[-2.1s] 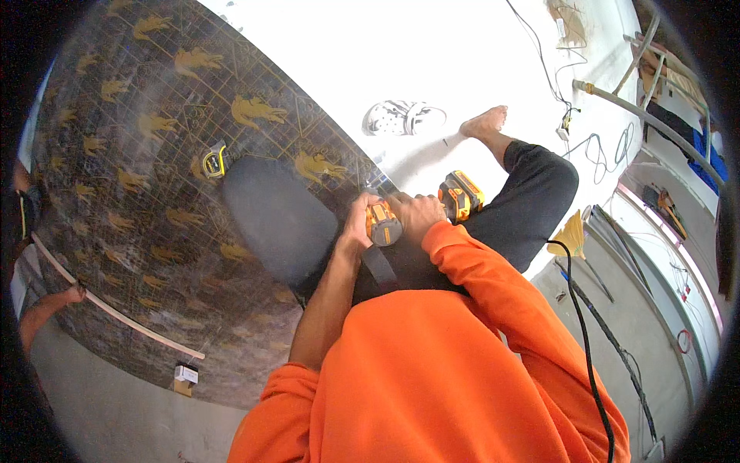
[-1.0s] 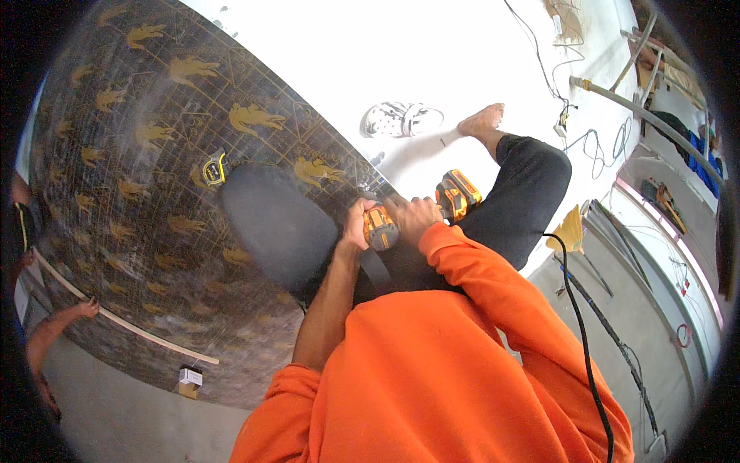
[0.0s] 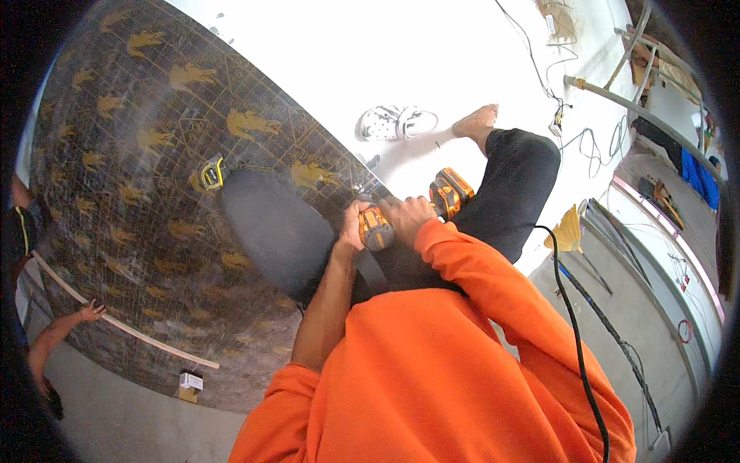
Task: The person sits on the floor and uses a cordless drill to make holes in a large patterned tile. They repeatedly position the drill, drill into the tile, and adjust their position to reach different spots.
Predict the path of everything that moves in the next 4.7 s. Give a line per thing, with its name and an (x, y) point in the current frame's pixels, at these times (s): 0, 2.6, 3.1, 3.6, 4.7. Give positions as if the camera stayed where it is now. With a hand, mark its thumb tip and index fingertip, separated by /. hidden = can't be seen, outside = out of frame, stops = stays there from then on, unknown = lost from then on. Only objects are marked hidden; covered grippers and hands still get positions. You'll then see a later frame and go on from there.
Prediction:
orange and black cordless drill: (391, 221) (433, 217) (427, 220) (412, 231) (392, 198)
right hand: (390, 215)/(389, 209) (390, 227)/(384, 222) (389, 229)/(385, 223) (396, 244)/(385, 225) (393, 200)/(383, 188)

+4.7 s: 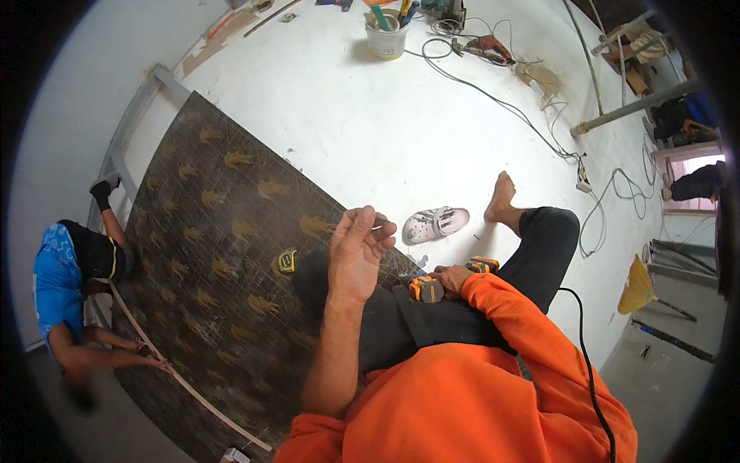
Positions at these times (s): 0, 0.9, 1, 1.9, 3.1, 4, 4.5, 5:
orange and black cordless drill: (437, 285) (435, 304) (435, 303) (439, 309) (436, 315) (418, 313) (420, 305) (442, 310)
left hand: (363, 210)/(367, 214) (400, 289)/(404, 289) (404, 288)/(414, 288) (406, 291)/(420, 290) (402, 291)/(409, 294) (398, 286)/(404, 288) (403, 279)/(408, 285) (406, 290)/(401, 296)
right hand: (438, 285)/(429, 278) (432, 314)/(426, 281) (430, 313)/(427, 280) (434, 317)/(429, 286) (437, 322)/(421, 284) (425, 313)/(412, 283) (424, 310)/(409, 282) (448, 321)/(426, 290)

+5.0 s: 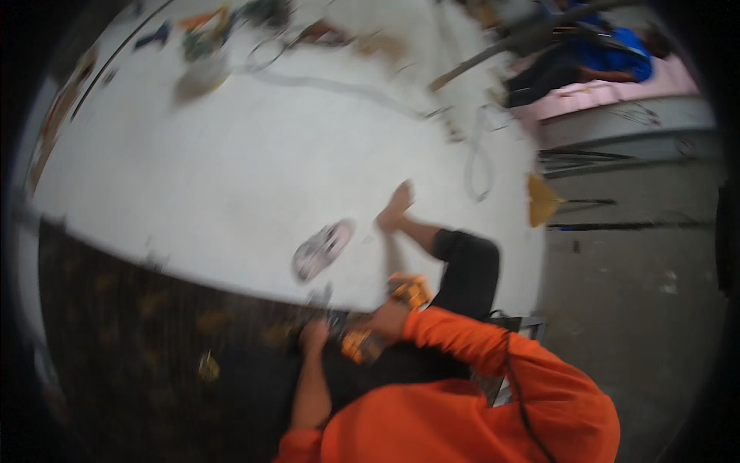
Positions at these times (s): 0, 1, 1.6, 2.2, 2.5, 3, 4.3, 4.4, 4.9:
orange and black cordless drill: (370, 336) (590, 290) (649, 280) (653, 246) (631, 268) (657, 227) (619, 241) (593, 263) (477, 332)
left hand: (325, 322)/(323, 329) (317, 311)/(304, 307) (309, 305)/(301, 295) (309, 306)/(297, 301) (309, 304)/(295, 301) (308, 306)/(293, 305) (308, 312)/(299, 312) (306, 310)/(298, 310) (295, 270)/(286, 272)
right hand: (381, 342)/(346, 326) (595, 282)/(595, 272) (657, 269)/(659, 267) (658, 234)/(660, 232) (631, 259)/(636, 252) (662, 218)/(662, 218) (615, 232)/(619, 226) (587, 261)/(592, 250) (470, 352)/(481, 305)

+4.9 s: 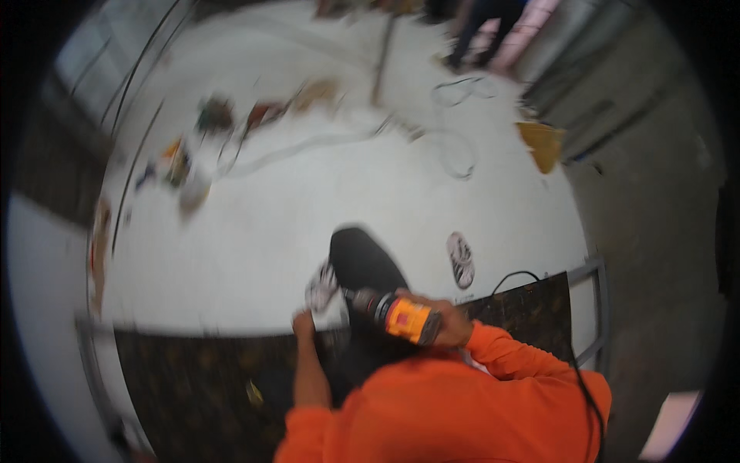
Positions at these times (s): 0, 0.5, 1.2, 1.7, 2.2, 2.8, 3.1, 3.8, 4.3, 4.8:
orange and black cordless drill: (407, 318) (407, 345) (386, 324) (367, 324) (356, 315) (364, 321) (367, 322) (366, 317) (371, 322) (400, 328)
small metal screw: hidden hidden (289, 317) hidden hidden hidden (290, 289) (302, 292) (292, 291) (257, 278)
left hand: (311, 309)/(308, 313) (306, 308)/(306, 308) (299, 315)/(304, 305) (290, 326)/(301, 328) (286, 329)/(290, 331) (280, 292)/(284, 276) (290, 288)/(290, 268) (303, 290)/(291, 264) (295, 290)/(297, 290) (281, 296)/(276, 291)
right hand: (408, 338)/(400, 291) (417, 358)/(396, 326) (391, 333)/(368, 308) (377, 336)/(348, 316) (369, 330)/(342, 314) (377, 333)/(350, 312) (379, 335)/(353, 313) (383, 329)/(354, 309) (385, 332)/(357, 311) (409, 341)/(387, 314)

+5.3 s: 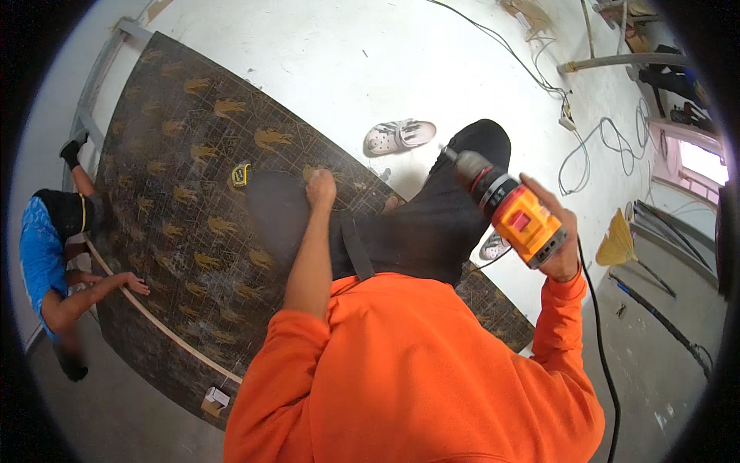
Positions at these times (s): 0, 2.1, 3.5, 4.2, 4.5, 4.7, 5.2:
orange and black cordless drill: (520, 218) (383, 147) (406, 153) (417, 172) (420, 180) (413, 202) (388, 239)
small metal screw: hidden hidden (321, 117) (351, 134) (354, 148) (362, 173) (363, 206)
left hand: (328, 177)/(318, 170) (313, 154)/(313, 140) (311, 107)/(316, 107) (345, 128)/(350, 130) (348, 142)/(351, 149) (361, 164)/(361, 168) (359, 203)/(368, 205)
right hand: (505, 241)/(521, 183) (380, 179)/(377, 150) (388, 175)/(397, 146) (401, 192)/(415, 161) (406, 197)/(413, 176) (410, 218)/(411, 185) (390, 241)/(388, 208)

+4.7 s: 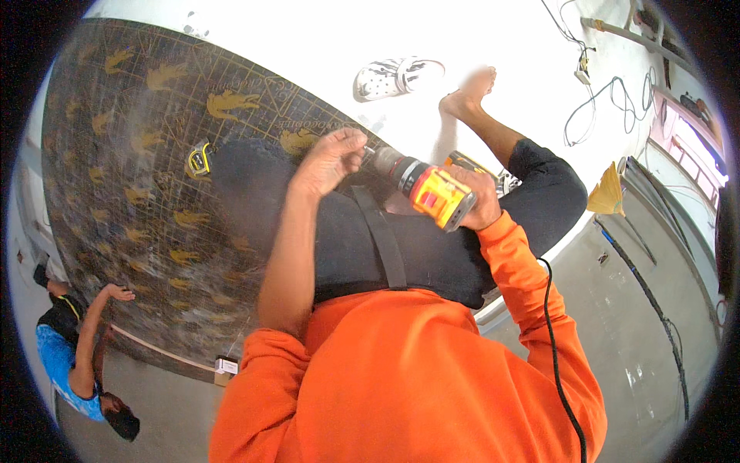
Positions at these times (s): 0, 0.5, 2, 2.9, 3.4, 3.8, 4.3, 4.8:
orange and black cordless drill: (437, 192) (398, 217) (411, 216) (399, 179) (376, 212) (390, 211) (399, 208) (404, 208)
small metal screw: (365, 147) (359, 170) hidden hidden (356, 158) (363, 158) (367, 154) (371, 155)
left hand: (363, 137)/(362, 139) (355, 167)/(365, 168) (375, 154)/(383, 159) (355, 119)/(365, 125) (349, 161)/(359, 161) (358, 162)/(370, 161) (362, 159)/(374, 157) (368, 157)/(379, 157)
right hand: (433, 211)/(435, 172) (404, 228)/(401, 189) (418, 227)/(417, 188) (413, 193)/(414, 161) (398, 222)/(394, 186) (403, 222)/(398, 185) stops

